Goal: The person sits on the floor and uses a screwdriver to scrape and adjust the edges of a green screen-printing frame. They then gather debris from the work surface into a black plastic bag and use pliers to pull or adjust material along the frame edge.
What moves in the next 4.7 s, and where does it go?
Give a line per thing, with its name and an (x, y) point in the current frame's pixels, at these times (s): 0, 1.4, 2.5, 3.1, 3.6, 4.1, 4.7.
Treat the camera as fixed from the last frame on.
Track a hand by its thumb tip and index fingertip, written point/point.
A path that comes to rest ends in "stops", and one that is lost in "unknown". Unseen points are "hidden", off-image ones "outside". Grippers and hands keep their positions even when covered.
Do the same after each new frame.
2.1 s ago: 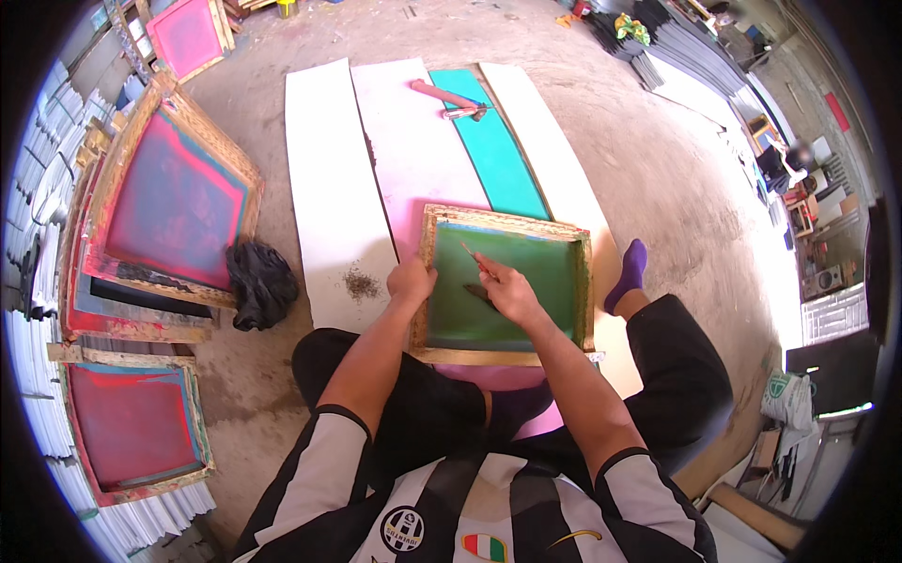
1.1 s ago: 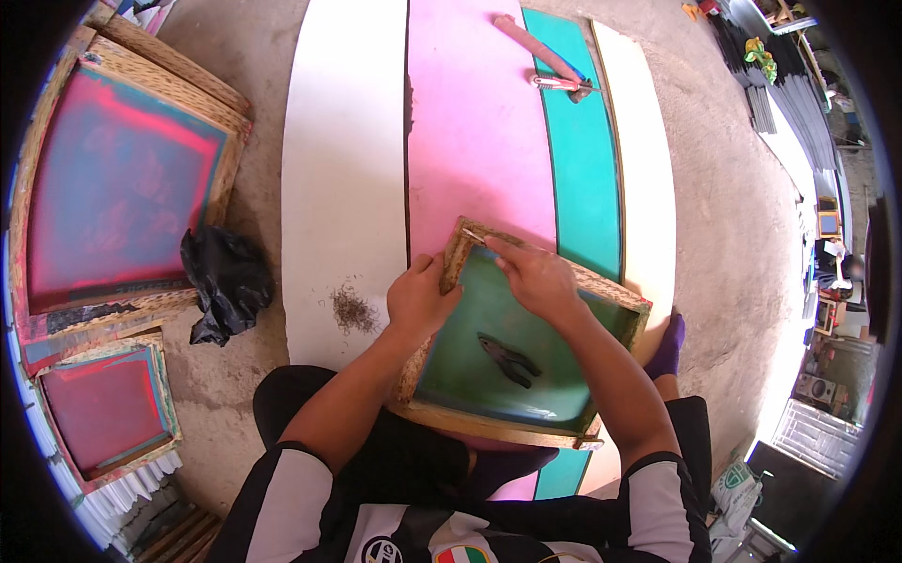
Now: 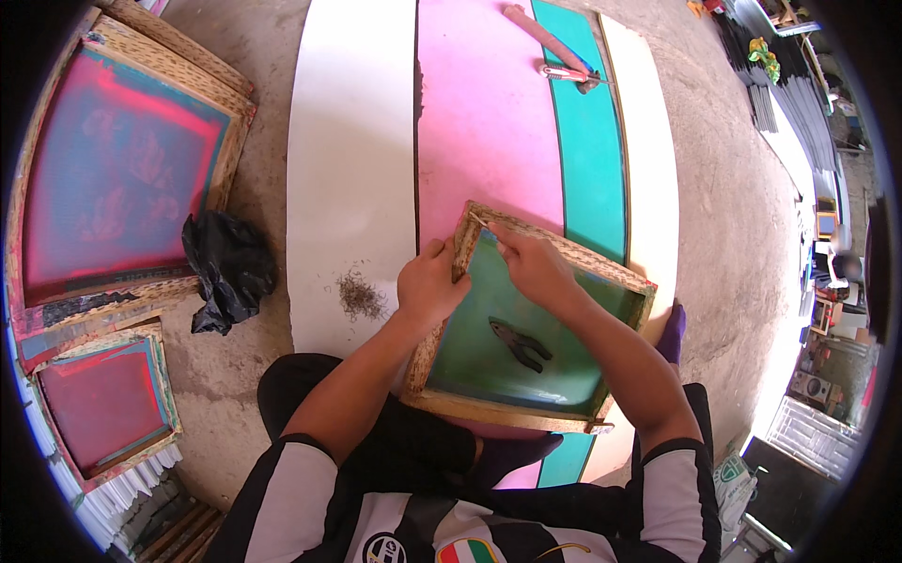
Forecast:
wooden screen frame with green mesh: (528, 321) (535, 322) (570, 280) stops
red and black screwdriver: (496, 231) (578, 249) (498, 273) (479, 258) stops
left hand: (465, 277)/(452, 243) (468, 266)/(450, 240) (449, 228)/(445, 197) (449, 239)/(456, 219) (446, 239)/(455, 221) (441, 244)/(456, 219) (438, 250)/(457, 221)
right hand: (502, 251)/(497, 225) (563, 260)/(573, 252) (493, 284)/(505, 254) (481, 279)/(485, 253) (476, 283)/(483, 256) (462, 282)/(479, 253) (469, 280)/(478, 259)

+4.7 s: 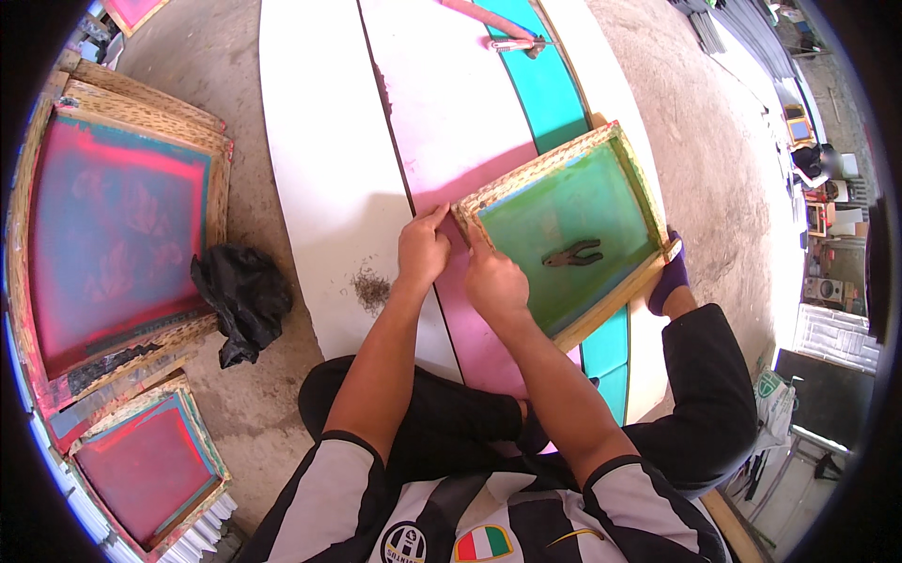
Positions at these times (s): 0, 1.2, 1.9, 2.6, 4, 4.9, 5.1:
wooden screen frame with green mesh: (562, 236) (562, 236) (562, 236) (562, 236) (562, 236) (561, 253) (558, 256)
red and black screwdriver: (474, 236) (478, 235) (476, 234) (475, 242) (485, 249) (504, 277) (505, 253)
left hand: (437, 233)/(447, 203) (439, 235)/(448, 205) (439, 235)/(447, 204) (436, 232)/(447, 200) (440, 227)/(441, 201) (486, 253)/(444, 218) (485, 261)/(442, 220)
right hand: (473, 253)/(476, 233) (482, 260)/(481, 230) (477, 257)/(480, 231) (473, 243)/(472, 223) (484, 244)/(475, 239) (501, 291)/(506, 283) (505, 264)/(506, 245)

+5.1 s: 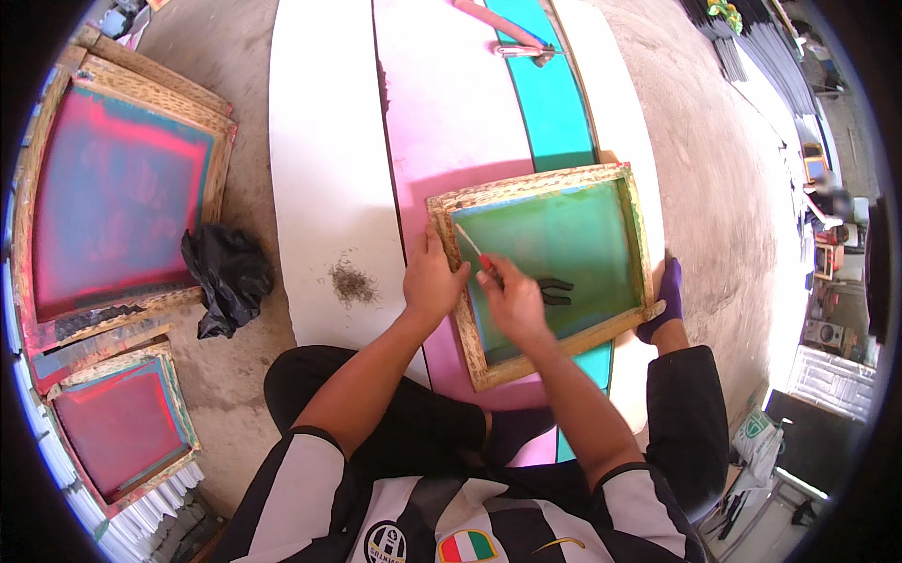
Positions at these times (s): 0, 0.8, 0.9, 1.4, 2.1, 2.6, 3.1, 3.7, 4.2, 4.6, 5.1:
wooden screen frame with green mesh: (543, 270) (537, 287) (538, 287) (536, 286) (542, 288) (538, 286) (536, 285) (538, 286) (540, 290) (534, 286) (544, 236)
red and black screwdriver: (485, 260) (476, 207) (477, 208) (474, 208) (481, 211) (472, 208) (472, 207) (468, 205) (550, 220) (568, 196) (525, 183)
left hand: (466, 267)/(427, 222) (461, 270)/(436, 220) (463, 271)/(435, 219) (461, 266)/(437, 218) (463, 263)/(442, 214) (460, 265)/(438, 214) (459, 264)/(436, 216) (460, 264)/(438, 213) (462, 253)/(431, 204) (453, 252)/(426, 209) (423, 216)/(411, 199)
right hand: (483, 272)/(487, 253) (494, 226)/(479, 204) (496, 227)/(480, 204) (493, 228)/(476, 208) (483, 221)/(468, 199) (486, 222)/(473, 198) (485, 215)/(475, 194) (479, 208)/(469, 185) (535, 221)/(545, 203) (556, 197)/(563, 194) (512, 191)/(520, 181)

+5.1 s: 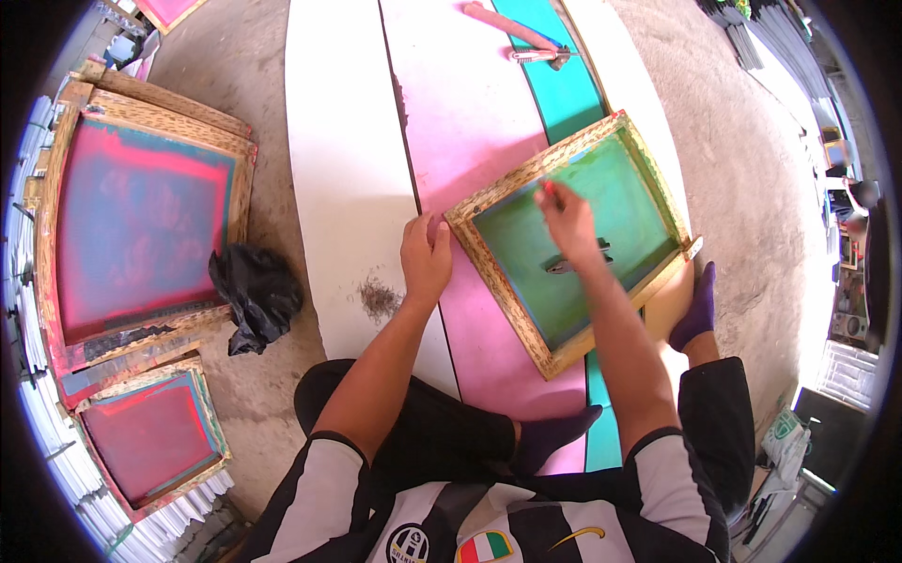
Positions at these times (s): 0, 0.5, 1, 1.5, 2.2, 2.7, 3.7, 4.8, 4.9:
wooden screen frame with green mesh: (569, 242) (581, 252) (581, 256) (581, 256) (581, 256) (581, 256) (581, 253) (558, 286) (559, 285)
red and black screwdriver: (548, 189) (529, 284) (513, 305) (500, 296) (496, 298) (499, 300) (548, 322) (494, 229) (486, 226)
left hand: (447, 228)/(435, 211) (444, 267)/(451, 246) (445, 271)/(457, 250) (440, 275)/(456, 259) (457, 274)/(454, 268) (457, 275)/(453, 271) (470, 284)/(459, 286) (475, 272)/(432, 224) (476, 273)/(435, 224)
right hand: (535, 198)/(543, 187) (520, 296)/(528, 279) (509, 320)/(515, 294) (504, 316)/(503, 290) (504, 324)/(500, 302) (505, 325)/(501, 301) (541, 331)/(552, 325) (513, 246)/(497, 223) (508, 241)/(490, 220)

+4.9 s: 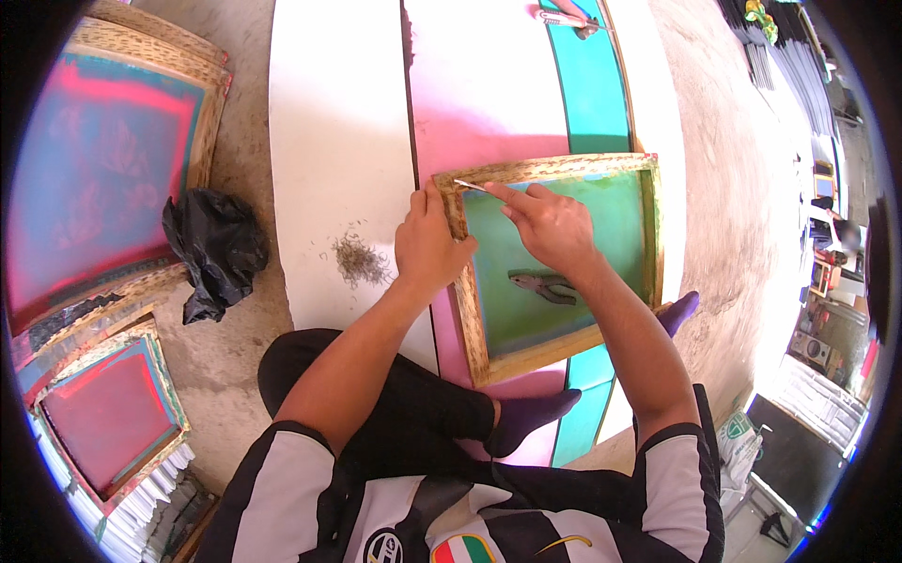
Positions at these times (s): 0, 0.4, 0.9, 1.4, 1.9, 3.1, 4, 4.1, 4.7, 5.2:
left hand: (467, 240)/(427, 180) (473, 245)/(428, 196) (471, 245)/(437, 196) (471, 246)/(435, 195) (469, 246)/(431, 195) (471, 245)/(433, 194) stops
right hand: (509, 210)/(493, 185) (506, 208)/(494, 186) (512, 210)/(488, 186) (501, 208)/(489, 189) (504, 204)/(484, 184) (499, 193)/(483, 174) (512, 207)/(495, 188) (511, 206)/(493, 187) (503, 207)/(487, 190) (506, 198)/(496, 180)

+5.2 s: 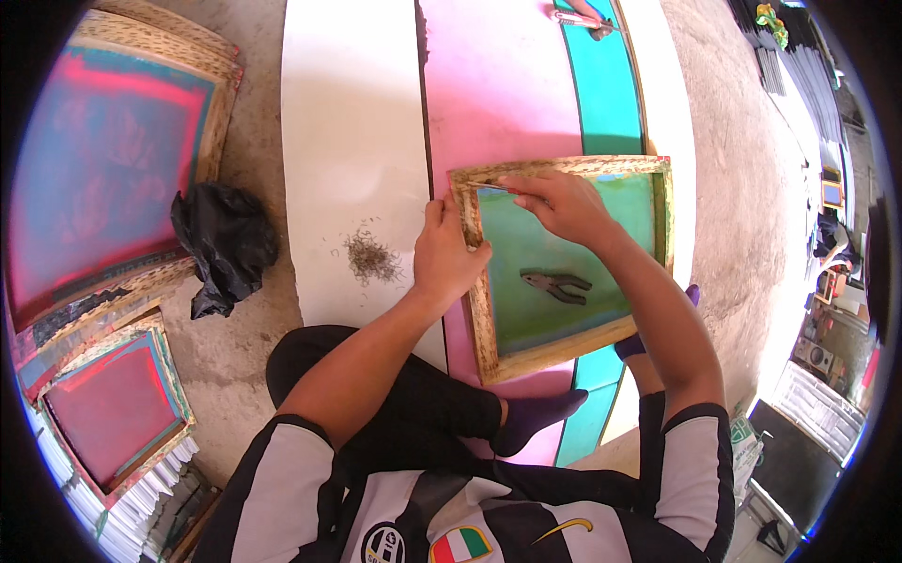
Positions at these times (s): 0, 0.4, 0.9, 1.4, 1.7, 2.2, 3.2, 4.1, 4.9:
wooden screen frame with green mesh: (565, 263) (565, 263) (568, 264) (565, 253) (561, 244) (592, 226) (601, 227) stops
red and black screwdriver: (507, 190) (514, 199) (575, 252) (650, 253) (652, 231) (663, 164) (508, 267) (502, 257) (512, 276)
left hand: (484, 245)/(451, 196) (487, 243)/(452, 191) (470, 220)/(439, 160) (459, 213)/(435, 159) (444, 214)/(423, 165) (452, 228)/(444, 192) (466, 246)/(469, 225) (460, 250)/(464, 232) (460, 243)/(469, 217)
right hand: (520, 198)/(510, 179) (516, 186)/(513, 205) (560, 258)/(570, 248) (644, 254)/(653, 255) (648, 235)/(652, 238) (654, 166)/(659, 171) (509, 287)/(511, 259) (505, 285)/(506, 262) (505, 278)/(513, 251)

